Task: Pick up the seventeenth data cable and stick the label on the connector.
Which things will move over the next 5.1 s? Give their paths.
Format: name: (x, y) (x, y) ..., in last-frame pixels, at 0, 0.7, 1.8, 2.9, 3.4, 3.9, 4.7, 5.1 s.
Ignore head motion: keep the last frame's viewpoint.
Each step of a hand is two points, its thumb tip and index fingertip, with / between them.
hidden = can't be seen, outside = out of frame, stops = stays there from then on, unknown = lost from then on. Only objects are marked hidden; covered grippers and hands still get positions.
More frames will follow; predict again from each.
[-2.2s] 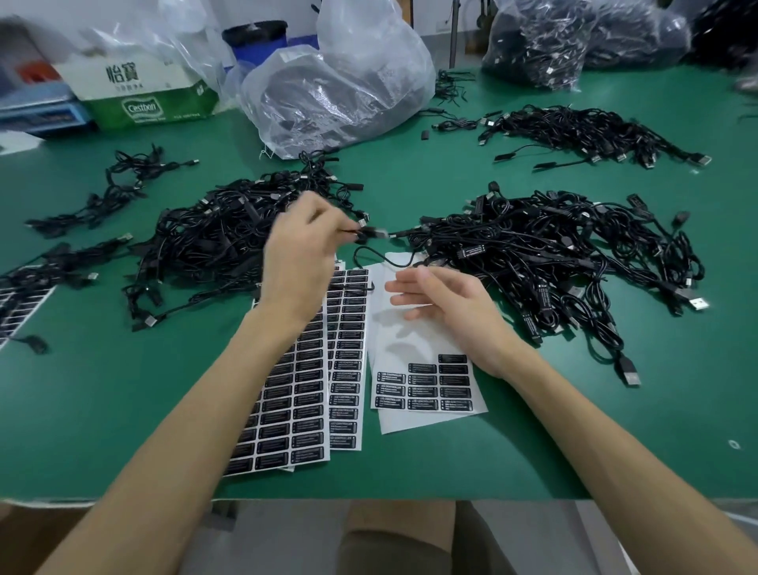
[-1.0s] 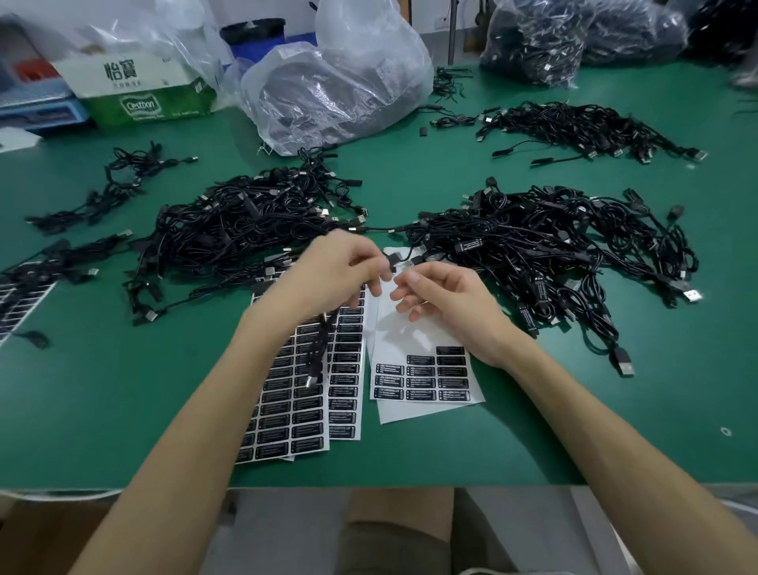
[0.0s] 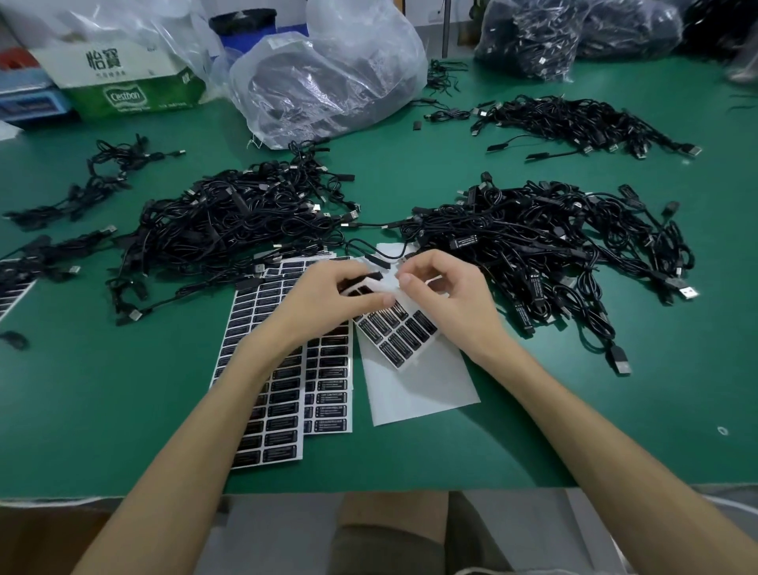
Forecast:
black bundled USB cable: (353, 282) (349, 284) (346, 278) (348, 305) (364, 279) (365, 288) (314, 319) (307, 322)
small partly used label sheet: (393, 318) (394, 313) (387, 302) (417, 338) (411, 361) stops
small black label sticker: hidden hidden (393, 288) (403, 288) (399, 287) (404, 274) (410, 265) (405, 269)
left hand: (394, 299)/(384, 300) (381, 278)/(385, 283) (380, 278)/(385, 276) (364, 251)/(382, 284) (375, 283)/(379, 277) (359, 291)/(379, 277) (375, 287)/(389, 276) (373, 279)/(379, 271)
right hand: (405, 278)/(401, 278) (404, 286)/(396, 278) (402, 281)/(398, 276) (402, 275)/(407, 279) (404, 283)/(405, 286) (412, 270)/(415, 269) (413, 280)/(414, 266) (413, 282)/(408, 265)

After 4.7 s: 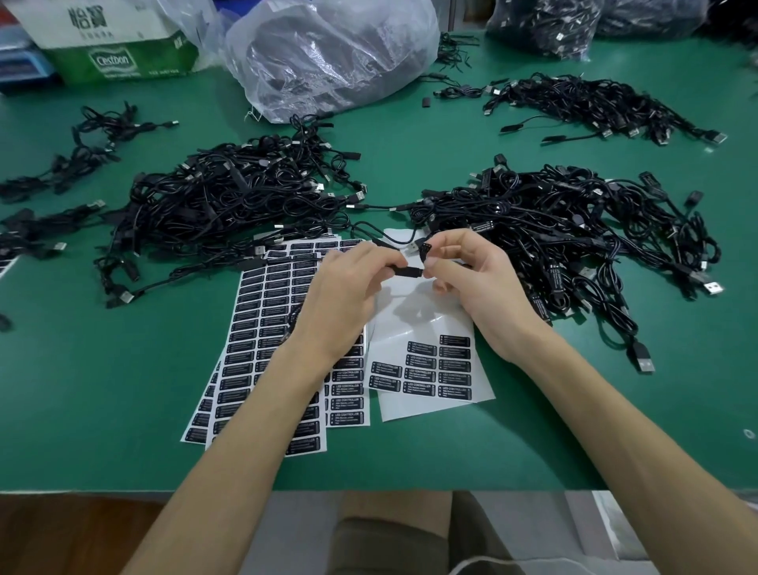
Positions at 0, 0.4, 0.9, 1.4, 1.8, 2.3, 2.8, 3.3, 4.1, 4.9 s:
small black label sticker: (424, 251) (419, 255) (418, 261) (416, 266) (413, 274) (412, 277) (411, 279) stops
left hand: (385, 274)/(400, 262) (382, 265)/(389, 257) (384, 272)/(393, 255) (397, 283)/(399, 270) (403, 286)/(399, 272) (404, 287)/(400, 270) (402, 288)/(400, 272) (403, 290)/(402, 273) (403, 291)/(404, 279) (399, 286)/(401, 278)
right hand: (426, 267)/(428, 253) (426, 270)/(422, 252) (434, 269)/(413, 251) (431, 268)/(427, 251) (428, 275)/(420, 268) (428, 275)/(417, 271) (425, 276)/(414, 273) (425, 278)/(414, 274) (424, 280)/(413, 277) (421, 279)/(418, 269)

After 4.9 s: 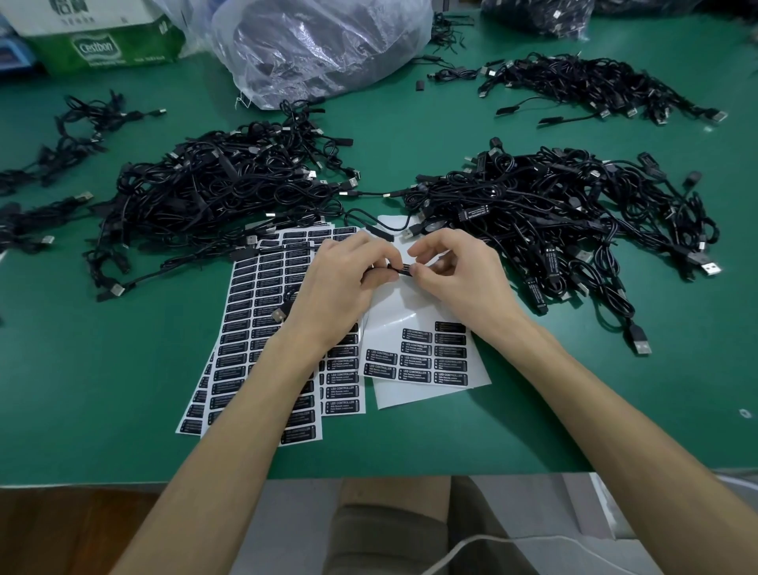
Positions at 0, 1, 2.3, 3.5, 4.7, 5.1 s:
black bundled USB cable: (308, 296) (308, 295) (304, 290) (306, 286) (380, 239) (405, 236)
left hand: (394, 273)/(395, 265) (395, 273)/(400, 258) (386, 256)/(388, 264) (383, 256)/(380, 270) (391, 247)/(387, 244) (395, 249)/(392, 238)
right hand: (416, 266)/(412, 256) (413, 269)/(411, 261) (413, 255)/(405, 257) (432, 243)/(414, 250) (432, 231)/(425, 217) (432, 224)/(426, 241)

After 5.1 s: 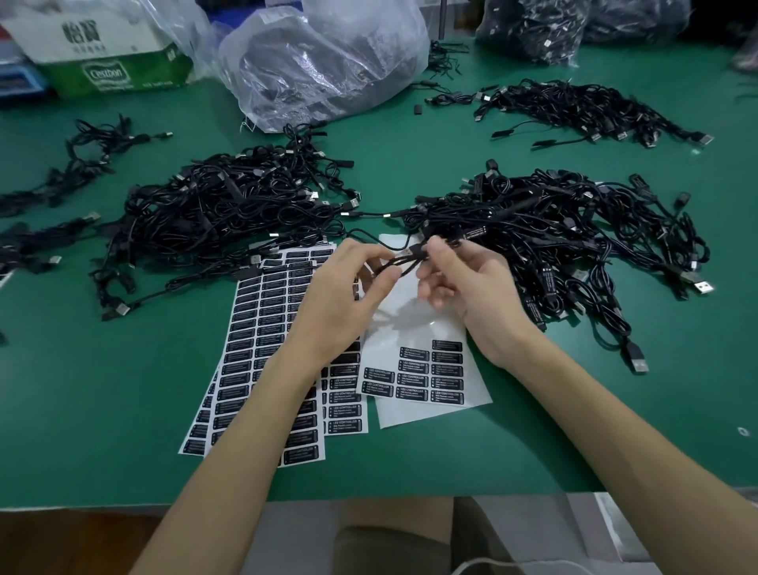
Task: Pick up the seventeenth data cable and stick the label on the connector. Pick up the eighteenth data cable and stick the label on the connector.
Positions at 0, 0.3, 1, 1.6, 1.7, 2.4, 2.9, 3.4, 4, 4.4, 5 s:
black bundled USB cable: (405, 256) (461, 228) hidden hidden hidden hidden hidden hidden hidden hidden hidden
black bundled USB cable: hidden hidden (318, 234) (320, 231) (319, 231) (364, 240) (377, 310) (407, 271) (314, 312) (305, 318) (295, 311)
small partly used label sheet: (413, 358) (413, 358) (413, 358) (413, 358) (413, 358) (413, 358) (413, 358) (413, 358) (413, 358) (414, 352) (412, 336)
large full sheet of black labels: (268, 362) (268, 362) (241, 350) (249, 349) (248, 349) (272, 376) (269, 385) (265, 374) (256, 381) (239, 379) (233, 379)
left hand: (395, 269)/(393, 258) (392, 274)/(391, 288) (267, 227)/(265, 210) (283, 244)/(280, 241) (286, 243)/(283, 242) (313, 198)/(323, 222) (328, 261)/(343, 271) (433, 267)/(437, 248) (438, 344)/(425, 314) (410, 361)/(414, 325) (406, 311)/(395, 310)
right hand: (432, 245)/(426, 261) (478, 223)/(467, 205) (425, 254)/(402, 261) (426, 255)/(404, 263) (425, 256)/(404, 263) (423, 258)/(408, 258) (419, 268)/(418, 269) (412, 282)/(402, 271) (425, 264)/(408, 270) (427, 257)/(413, 265) (404, 280)/(401, 283)

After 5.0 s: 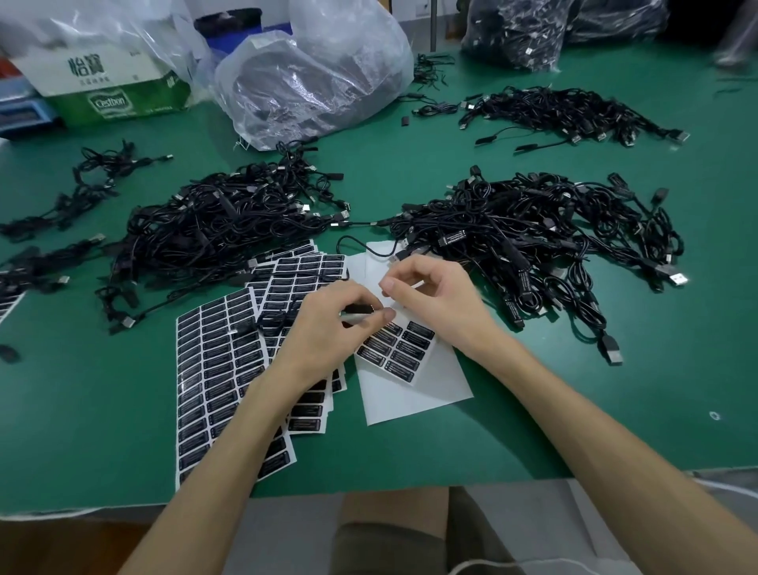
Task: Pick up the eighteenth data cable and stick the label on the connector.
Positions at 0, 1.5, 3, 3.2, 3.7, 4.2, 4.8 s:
black bundled USB cable: (284, 318) (272, 319) (286, 318) (286, 319) (274, 320) (277, 331) (278, 330)
small partly used label sheet: (397, 338) (388, 320) (412, 360) stops
small black label sticker: hidden (382, 301) (395, 273) (391, 276) (387, 282) (387, 287) (382, 297)
left hand: (391, 313)/(381, 314) (368, 286)/(362, 301) (400, 335)/(394, 316) (395, 328)/(390, 313) (365, 299)/(372, 290) (372, 303)/(377, 293) (378, 308)/(375, 291)
right hand: (388, 285)/(385, 287) (378, 293)/(381, 294) (401, 286)/(398, 268) (392, 295)/(391, 271) (399, 293)/(393, 268) (400, 285)/(399, 265) (395, 293)/(392, 270)

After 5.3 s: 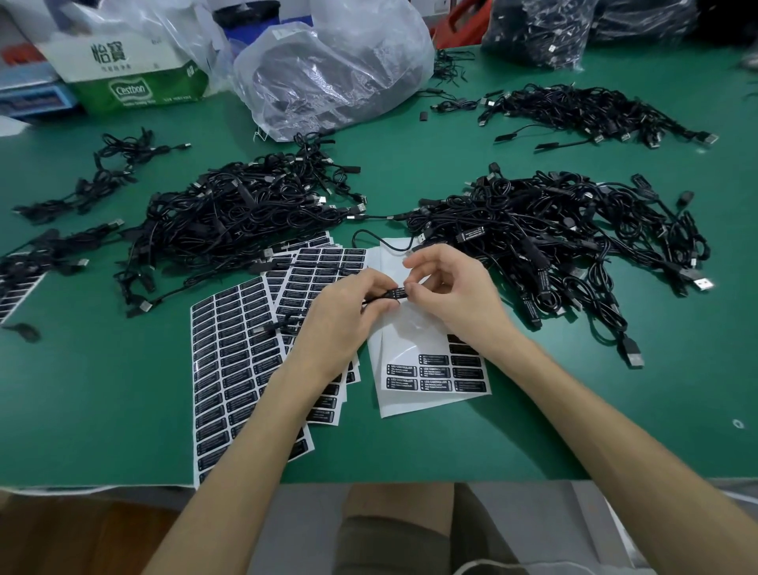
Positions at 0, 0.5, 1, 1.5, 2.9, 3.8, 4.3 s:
black bundled USB cable: (294, 320) (292, 320) (293, 321) (293, 321) (295, 320) (366, 272) (396, 261)
left hand: (391, 303)/(391, 287) (391, 303)/(391, 286) (394, 306)/(395, 297) (387, 302)/(391, 299) (398, 300)/(395, 286) (379, 273)/(373, 243) (387, 282)/(382, 262)
right hand: (411, 287)/(407, 268) (410, 288)/(407, 269) (409, 288)/(405, 273) (406, 286)/(405, 273) (405, 289)/(404, 285) (408, 275)/(398, 269) (426, 250)/(423, 269)

